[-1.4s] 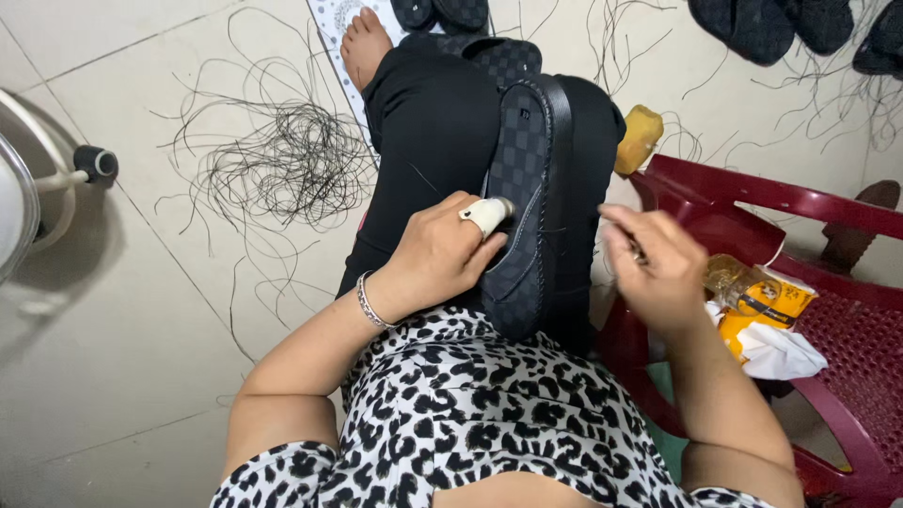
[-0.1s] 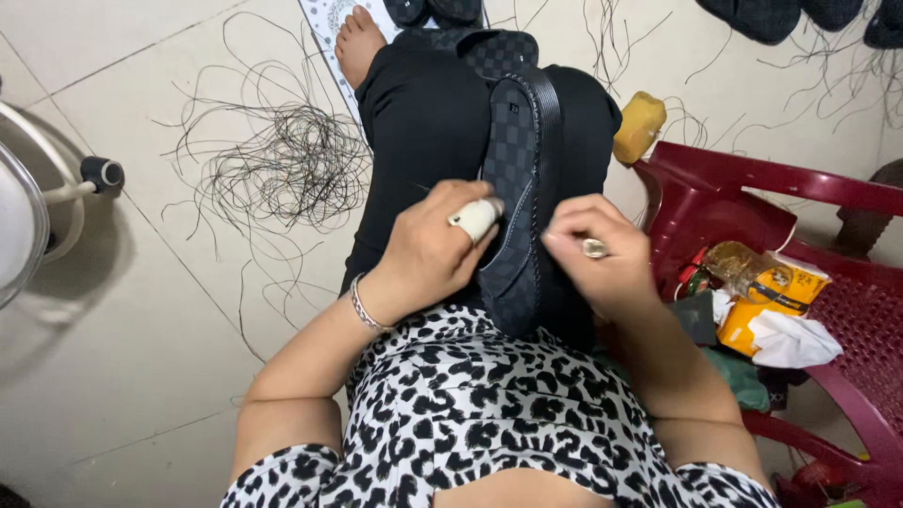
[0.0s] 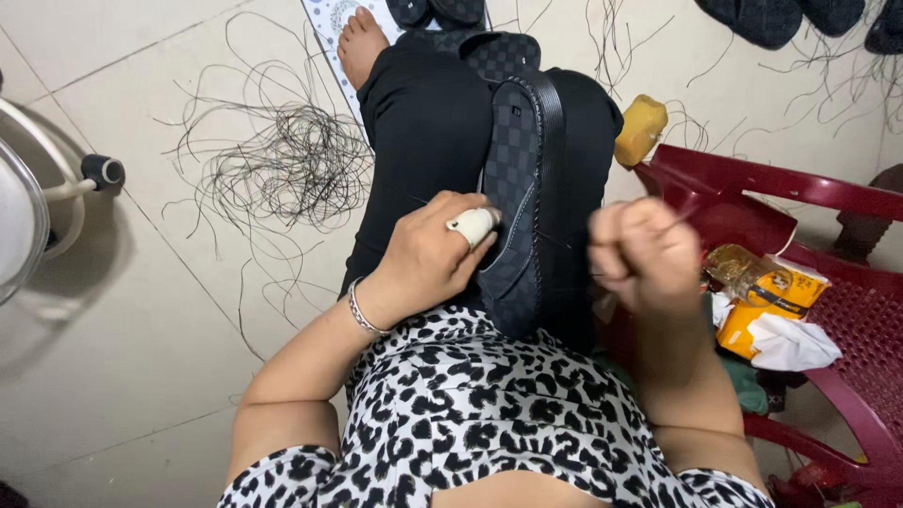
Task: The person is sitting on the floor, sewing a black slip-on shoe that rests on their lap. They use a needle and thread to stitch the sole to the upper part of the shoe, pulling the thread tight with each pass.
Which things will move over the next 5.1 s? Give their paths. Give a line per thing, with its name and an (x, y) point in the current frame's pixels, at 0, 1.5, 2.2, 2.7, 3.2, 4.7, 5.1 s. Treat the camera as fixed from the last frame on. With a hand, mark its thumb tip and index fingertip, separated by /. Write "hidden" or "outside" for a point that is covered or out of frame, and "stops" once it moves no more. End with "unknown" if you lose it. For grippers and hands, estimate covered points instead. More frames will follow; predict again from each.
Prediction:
sewing awl with wooden handle: (657, 233) hidden (626, 260) (719, 184) (573, 235) hidden (631, 255)
black stitching thread: (562, 243) (447, 187) (516, 244) (455, 206) (543, 235) (564, 227) (557, 249)
left hand: (497, 233)/(486, 228) (297, 134)/(285, 118) (451, 220)/(484, 263) (372, 174)/(368, 178) (536, 274)/(475, 270) (494, 227)/(498, 233) (435, 175)/(440, 154)
right hand: (632, 222)/(614, 238) outside (582, 258)/(562, 263) (690, 168)/(709, 140) (597, 251)/(566, 222) (672, 247)/(640, 203) (603, 269)/(606, 279)

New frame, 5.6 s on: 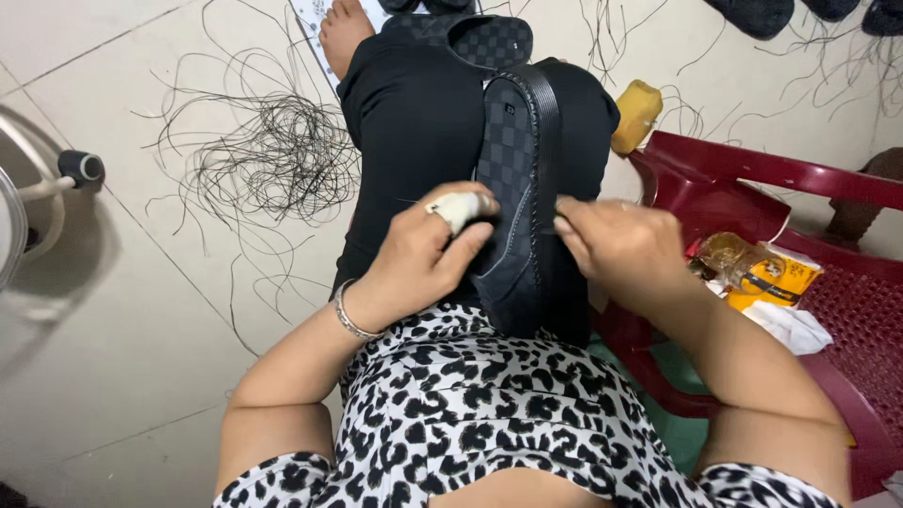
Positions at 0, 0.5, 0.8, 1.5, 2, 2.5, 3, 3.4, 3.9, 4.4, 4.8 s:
sewing awl with wooden handle: (564, 219) (566, 226) (566, 230) (569, 243) (540, 230) (545, 231) (657, 261) (649, 242) (638, 219) (626, 193) (741, 181)
black stitching thread: (545, 233) (578, 233) (557, 236) (427, 179) (427, 179) (513, 225) (564, 260) (557, 234) (448, 210) (423, 176) (457, 196)
left hand: (489, 228)/(491, 209) (458, 280)/(465, 273) outside (512, 269)/(469, 259) (542, 276)/(503, 278) (512, 234)/(499, 231) (459, 178)/(465, 147) (498, 229)/(486, 234) (315, 177)/(338, 194) (237, 46)/(300, 82) (266, 109)/(264, 105)
right hand: (579, 221)/(570, 202) (888, 174)/(879, 159) (580, 254)/(569, 250) (589, 247)/(572, 229) (559, 233)/(554, 226) (544, 243)/(548, 218) (596, 251)/(622, 268) (607, 209)/(608, 204) (895, 169)/(897, 156) (645, 209)/(622, 251) (742, 153)/(802, 109)

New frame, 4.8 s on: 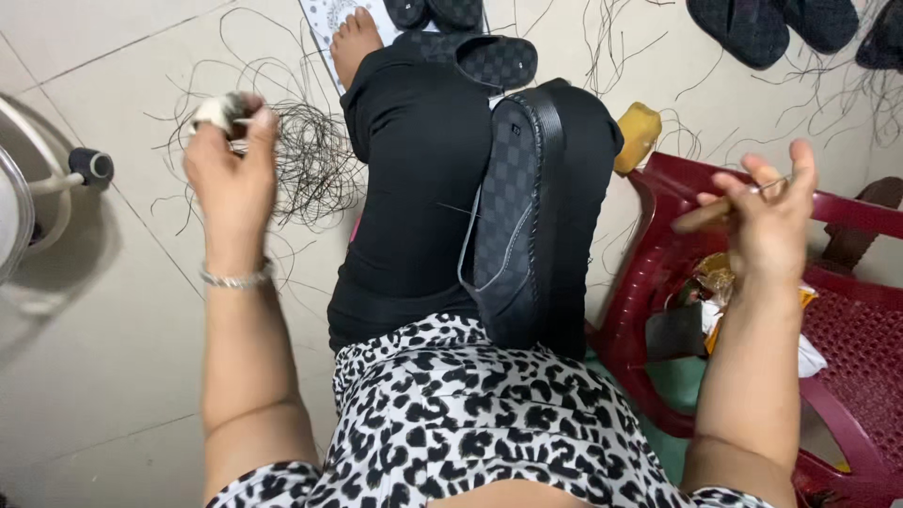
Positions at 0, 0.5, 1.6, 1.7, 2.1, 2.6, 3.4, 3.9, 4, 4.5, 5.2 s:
black checkered slip-on sandal: (515, 217) (523, 219) (527, 217) (513, 220) (529, 213) (504, 243) (527, 212) (521, 220) (518, 224) (510, 214) (511, 203)
sewing awl with wooden handle: (727, 206) (561, 243) (547, 239) (555, 238) (588, 241) (630, 245) (661, 203) (581, 249) (604, 236) (606, 251) (610, 280)
black stitching thread: (454, 209) (422, 229) (516, 237) (516, 245) (569, 236) (559, 256) (587, 238) (548, 255) (556, 237) (571, 250) (477, 172)
left hand: (278, 119)/(276, 115) (533, 290)/(474, 288) (525, 272)/(502, 267) (486, 266)/(498, 254) (494, 228)/(495, 211) (467, 293)/(452, 251) (521, 294)/(519, 282) (509, 292)/(513, 274) (504, 289)/(503, 267) (480, 251)/(478, 235) outside
right hand: (727, 180)/(783, 141) (577, 256)/(555, 233) (550, 238)/(551, 228) (550, 243)/(554, 227) (678, 255)/(651, 210) (630, 219)/(620, 223) (656, 199)/(642, 211) (571, 243)/(569, 230) (600, 218)/(597, 219) (861, 241)/(869, 228) (588, 276)/(555, 285)

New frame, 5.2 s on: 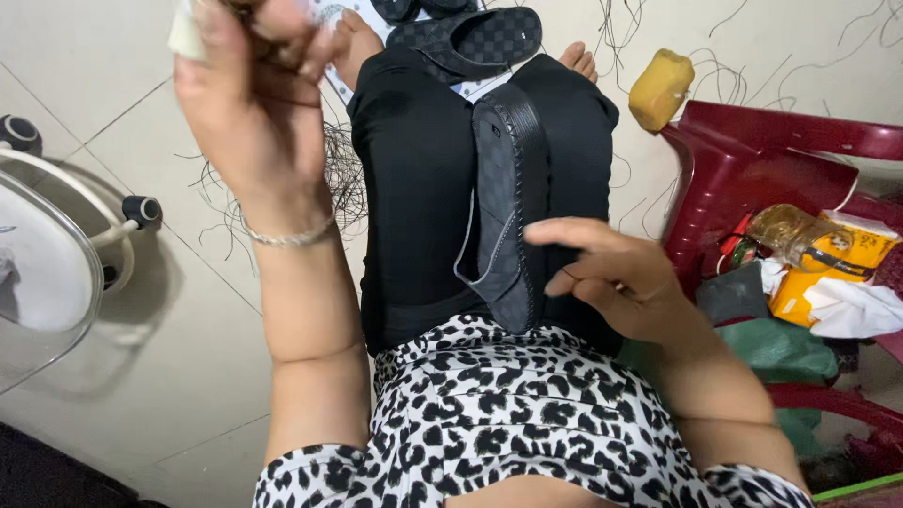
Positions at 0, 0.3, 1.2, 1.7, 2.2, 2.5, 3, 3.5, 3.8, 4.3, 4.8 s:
sewing awl with wooden handle: (617, 286) (680, 187) (525, 227) (534, 234) (616, 249) (601, 269) (642, 220) (622, 244) (610, 258) (634, 193) (592, 202)
black stitching thread: (459, 190) (442, 199) (423, 242) (508, 231) (557, 264) (536, 257) (559, 227) (575, 237) (539, 252) (540, 228) (442, 233)
left hand: (227, 19)/(257, 17) (230, 61)/(256, 84) (530, 268)/(497, 290) (502, 249)/(492, 231) (414, 183)/(391, 141) (480, 241)/(480, 205) (441, 217)/(437, 210) (346, 210)/(353, 193) (488, 310)/(449, 314) (481, 235)/(439, 253) (467, 252)/(446, 199)
right hand: (588, 287)/(560, 294) (662, 146)/(656, 169) (554, 237)/(542, 234) (534, 243)/(537, 223) (558, 268)/(580, 238) (553, 290)/(549, 292) (615, 204)/(625, 200) outside (573, 252)/(571, 213) (624, 192)/(620, 246) (607, 237)/(586, 203)

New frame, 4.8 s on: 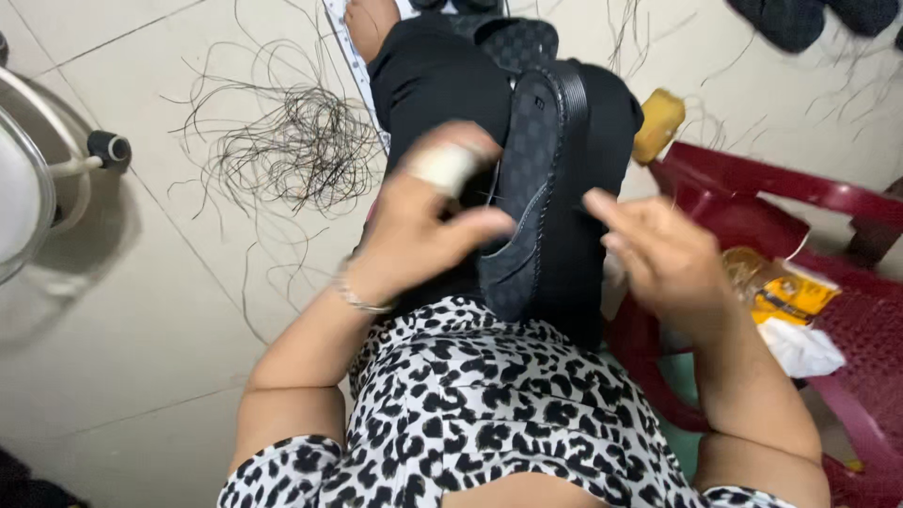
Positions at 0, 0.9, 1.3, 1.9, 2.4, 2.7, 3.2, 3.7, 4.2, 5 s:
black checkered slip-on sandal: (536, 190) (535, 181) (537, 183) (547, 187) (554, 173) (553, 180) (534, 209) (541, 200) (539, 198) (539, 206)
sewing awl with wooden handle: (615, 194) (551, 200) (570, 213) (642, 210) (645, 238) (689, 270) (613, 298) (612, 270) (636, 266) (626, 297)
black stitching thread: (480, 195) (523, 198) (538, 208) (588, 202) (611, 234) (614, 250) (558, 282) (555, 263) (574, 255) (583, 245)
left hand: (501, 216)/(488, 162) (532, 226)/(514, 243) (505, 208)/(508, 206) (524, 261)/(507, 227) (565, 262)/(557, 268) (553, 258)/(544, 269) (514, 239)/(515, 231) (501, 194)/(466, 225) (534, 235)/(529, 226) (568, 231)/(536, 244)
right hand: (622, 231)/(610, 193) (564, 212)/(568, 186) (559, 219)/(569, 174) (657, 201)/(633, 213) (622, 231)/(614, 214) (674, 253)/(654, 245) (589, 291)/(581, 288) (581, 275)/(572, 275) (588, 309)/(583, 323) (587, 289)/(584, 306)

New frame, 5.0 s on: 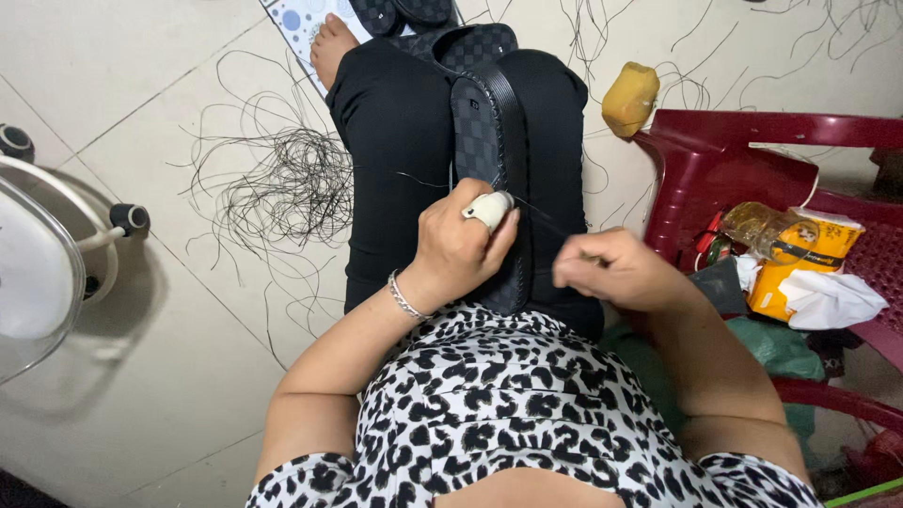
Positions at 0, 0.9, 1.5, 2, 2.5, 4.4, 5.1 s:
sewing awl with wooden handle: (598, 261) (565, 249) (557, 254) (546, 237) (549, 256) hidden (582, 129)
black stitching thread: (542, 217) (544, 234) (536, 236) (535, 229) (520, 240) (486, 226) (401, 128)
left hand: (517, 205)/(493, 224) (545, 237)/(522, 237) (537, 242)/(501, 254) (535, 232)/(507, 256) (519, 217)/(510, 230) (447, 272)/(434, 280) outside/(252, 39)
right hand: (558, 260)/(561, 278) (538, 244)/(551, 259) (537, 253)/(547, 258) (537, 246)/(544, 251) (518, 251)/(524, 269) outside (568, 138)/(562, 188)

